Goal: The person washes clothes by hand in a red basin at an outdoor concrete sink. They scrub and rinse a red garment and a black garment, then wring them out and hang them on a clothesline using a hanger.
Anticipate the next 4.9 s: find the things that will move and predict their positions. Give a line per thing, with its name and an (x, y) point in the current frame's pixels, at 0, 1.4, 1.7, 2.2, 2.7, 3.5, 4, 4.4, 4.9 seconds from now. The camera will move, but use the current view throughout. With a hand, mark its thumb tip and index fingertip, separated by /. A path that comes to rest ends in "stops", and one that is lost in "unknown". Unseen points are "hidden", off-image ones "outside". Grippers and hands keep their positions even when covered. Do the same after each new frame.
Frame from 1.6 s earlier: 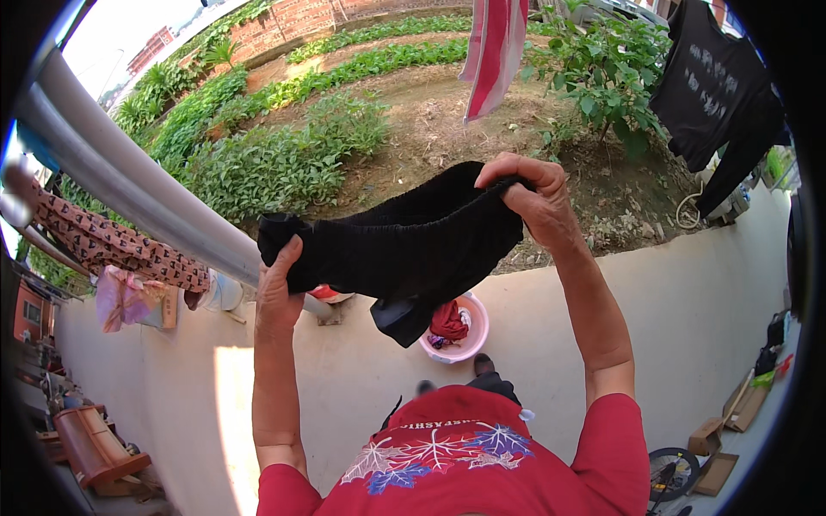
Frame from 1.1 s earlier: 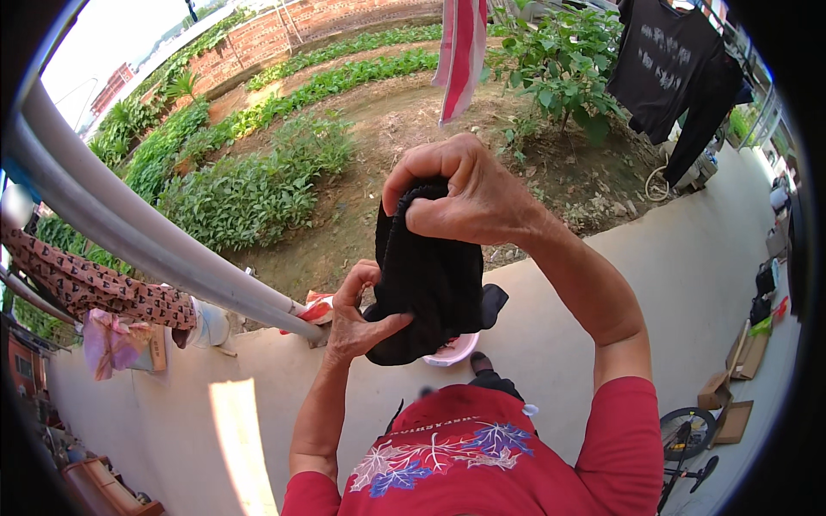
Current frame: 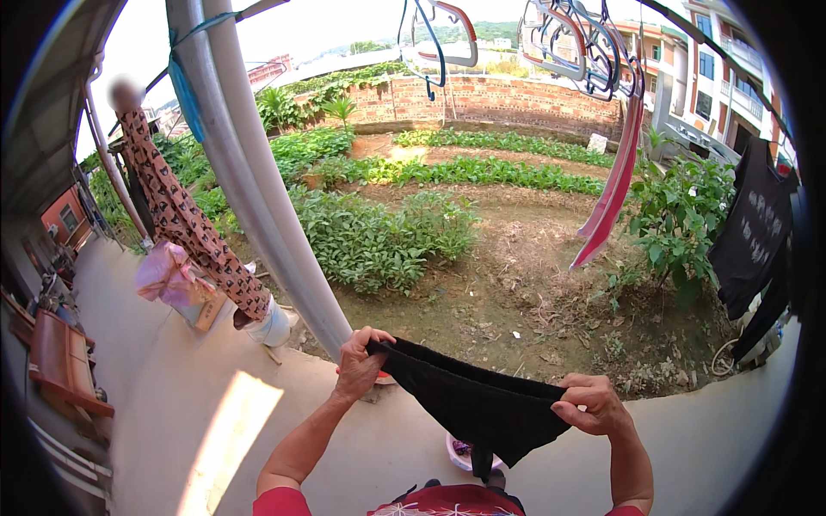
black shorts: (475, 402) (428, 448) (463, 426) (475, 411) (483, 413) (475, 356) (466, 376) (386, 390) (319, 378)
blue wire hanger: (423, 45) (423, 45) (423, 45) (423, 45) (423, 45) (423, 45) (423, 45) (423, 45) (402, 48)
left hand: (392, 352)/(382, 349) (401, 416)/(405, 380) (459, 417)/(445, 390) (448, 394)/(446, 386) (424, 399)/(408, 391) (376, 343)/(367, 327) (414, 355)/(393, 351) (404, 375)/(387, 365) (331, 371)/(321, 360)
right hand: (548, 418)/(558, 417) (498, 399)/(473, 383) (506, 381)/(488, 354) (506, 380)/(492, 356) (578, 352)/(566, 334) (615, 300)/(602, 288) (586, 294)/(570, 293) (486, 102)/(497, 82) (457, 51)/(461, 45)

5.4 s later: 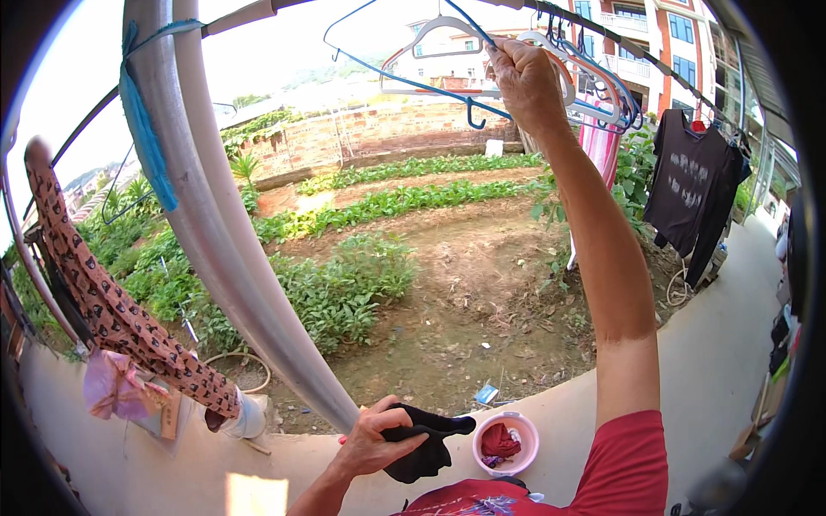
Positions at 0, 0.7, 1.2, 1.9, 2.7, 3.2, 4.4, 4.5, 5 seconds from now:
black shorts: (423, 441) (417, 435) (430, 441) (487, 444) (486, 438) (493, 438) (477, 423) (474, 423) (482, 444)
blue wire hanger: (419, 62) (467, 336) (503, 364) (489, 408) (503, 411) (502, 420) (451, 395) (443, 396) (485, 410)
left hand: (423, 439)/(406, 434) (408, 448)/(394, 441) (409, 453)/(399, 443) (444, 460)/(435, 453) (389, 433)/(381, 420) (416, 435)/(410, 422) (370, 420)/(363, 419) (369, 424)/(362, 423) (413, 431)/(407, 429)
right hand: (492, 55)/(491, 57) (481, 378)/(476, 369) (557, 369)/(537, 369) (555, 397)/(545, 397) (579, 405)/(572, 409) (559, 418)/(555, 416) (572, 393)/(566, 389) (575, 390)/(567, 387) (567, 401)/(557, 376)

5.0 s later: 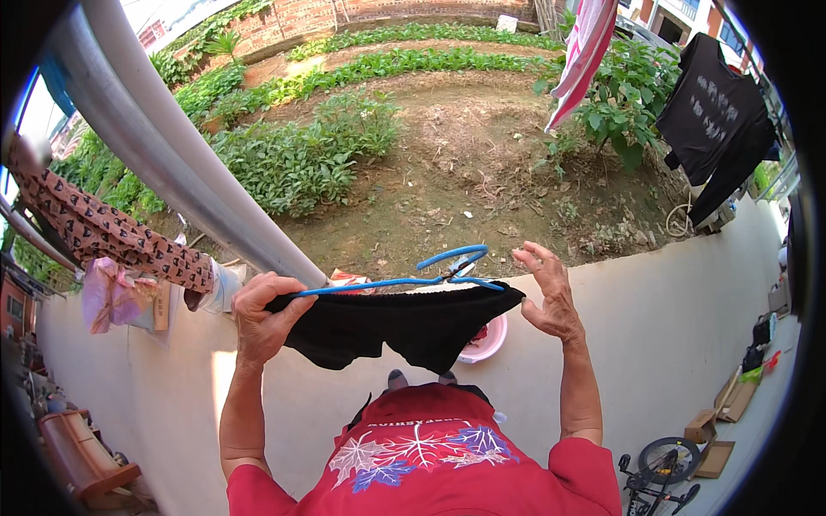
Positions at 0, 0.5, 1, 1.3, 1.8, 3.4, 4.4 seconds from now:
black shorts: (394, 325) (425, 292) (440, 262) (453, 256) (502, 235) (358, 76) (232, 105)
blue wire hanger: (413, 281) (453, 237) (428, 158) (376, 122) (319, 22) outside hidden
left hand: (312, 294)/(304, 290) (293, 311)/(267, 249) (276, 275)/(274, 269) (249, 239)/(252, 232) (288, 238)/(291, 212) (253, 241)/(267, 216) (370, 335)/(371, 332)
right hand: (526, 296)/(517, 260) (543, 262)/(544, 253) (563, 200)/(559, 189) (546, 202)/(541, 198) (439, 49)/(468, 91) outside (508, 298)/(508, 301)

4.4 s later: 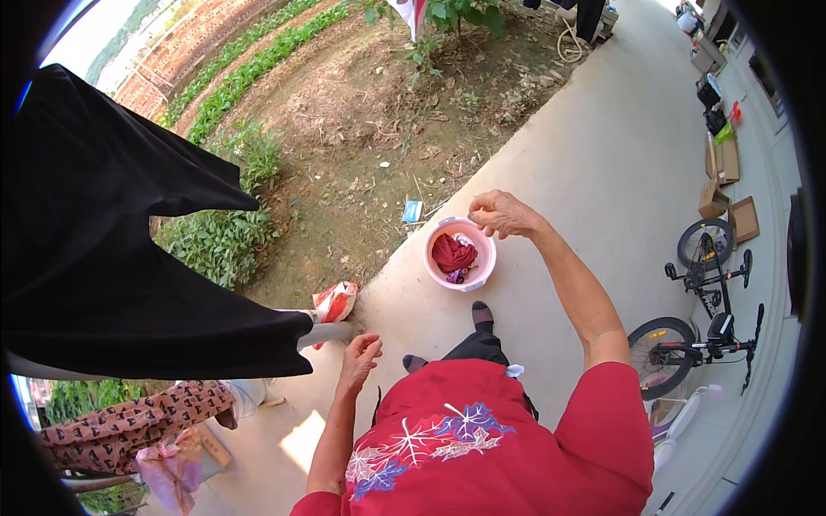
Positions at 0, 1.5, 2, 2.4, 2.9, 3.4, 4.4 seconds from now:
dark red garment: (452, 253) (448, 254) (454, 241) (467, 264) (432, 292) (427, 290) (420, 330)
left hand: (380, 342)/(379, 338) (450, 348)/(450, 349) (444, 339)/(443, 339) (441, 289)/(410, 256) (358, 287)/(369, 276) (350, 306)/(362, 292) (262, 419)/(277, 423)
right hand: (470, 218)/(471, 221) (462, 264)/(472, 259) (468, 256)/(461, 239) (494, 255)/(469, 233) (528, 223)/(519, 210) (464, 211)/(448, 207) (515, 194)/(494, 189)

